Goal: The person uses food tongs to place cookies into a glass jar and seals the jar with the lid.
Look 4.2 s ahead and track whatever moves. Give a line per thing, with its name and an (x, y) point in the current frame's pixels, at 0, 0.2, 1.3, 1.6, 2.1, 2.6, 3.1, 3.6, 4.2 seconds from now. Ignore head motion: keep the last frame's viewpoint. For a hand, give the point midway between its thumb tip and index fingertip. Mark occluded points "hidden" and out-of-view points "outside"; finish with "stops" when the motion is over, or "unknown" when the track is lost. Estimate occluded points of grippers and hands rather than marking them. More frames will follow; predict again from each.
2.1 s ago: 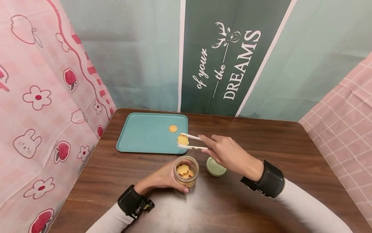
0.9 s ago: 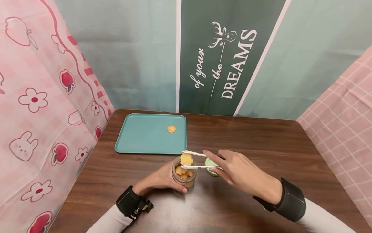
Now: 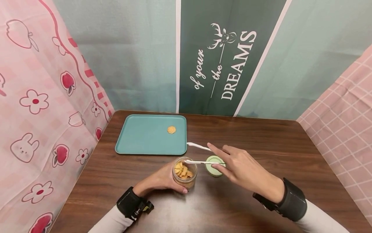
white-tipped food tongs: (210, 157) (211, 154) (209, 142) (207, 140) (201, 138) (198, 137) (196, 136) (194, 136) (191, 137)
right hand: (213, 156) (214, 154) (213, 142) (210, 140) (205, 139) (201, 137) (199, 136) (196, 136) (193, 139)

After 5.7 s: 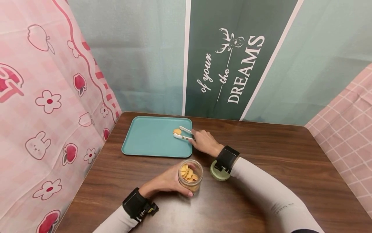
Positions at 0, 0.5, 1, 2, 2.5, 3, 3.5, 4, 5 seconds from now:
white-tipped food tongs: (191, 136) (190, 135) (189, 135) (191, 136) (194, 136) (199, 138) (204, 142) (210, 145) (216, 160)
round yellow cookie: (177, 132) (177, 132) (178, 132) (179, 133) (181, 132) (185, 134) (189, 138) (192, 141) (195, 155)
right hand: (193, 138) (192, 137) (192, 138) (194, 138) (198, 138) (202, 140) (208, 144) (214, 148) (220, 162)

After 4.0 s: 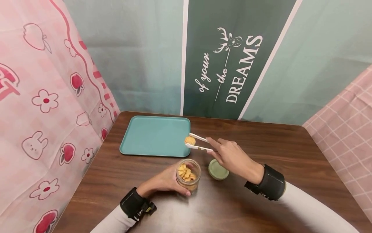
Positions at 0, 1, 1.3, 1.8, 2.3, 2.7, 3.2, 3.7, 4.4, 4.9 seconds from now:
white-tipped food tongs: (208, 145) (213, 159) (212, 164) (213, 168) (214, 170) (215, 163) (214, 155) (211, 148) (207, 146) (206, 145)
round yellow cookie: (190, 141) (192, 155) (191, 160) (190, 164) hidden hidden hidden hidden hidden hidden
right hand: (211, 148) (218, 161) (216, 166) (216, 170) (216, 171) (217, 164) (217, 155) (213, 148) (210, 146) (208, 146)

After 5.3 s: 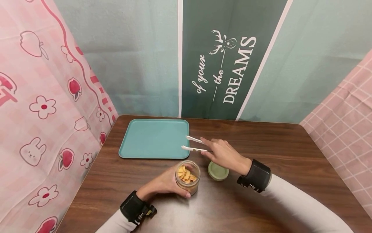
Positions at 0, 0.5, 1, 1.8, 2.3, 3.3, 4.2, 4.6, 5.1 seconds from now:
right hand: (205, 147) (202, 149) (201, 151) (202, 151) (202, 152) (208, 150) (213, 168) (213, 171) (215, 172)

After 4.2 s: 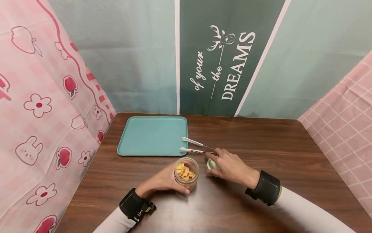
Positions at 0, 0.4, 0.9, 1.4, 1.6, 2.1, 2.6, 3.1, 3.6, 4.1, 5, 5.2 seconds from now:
light green jar lid: (216, 166) (216, 166) (216, 166) (217, 166) (217, 165) (215, 160) (208, 161) (193, 167) (186, 168) stops
right hand: (211, 165) (212, 168) (213, 170) (214, 170) (215, 169) (212, 166) (205, 166) (191, 175) (183, 176) (181, 177) (180, 170) (180, 170)

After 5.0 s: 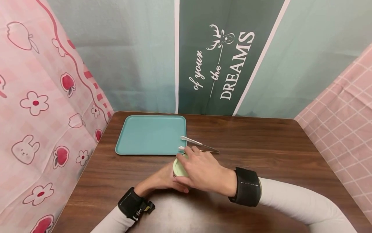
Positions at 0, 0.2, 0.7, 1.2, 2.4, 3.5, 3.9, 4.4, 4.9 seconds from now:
right hand: (179, 169) (180, 169) (185, 176) (186, 177) (182, 173) (187, 174) (188, 175) (186, 176) (185, 174)

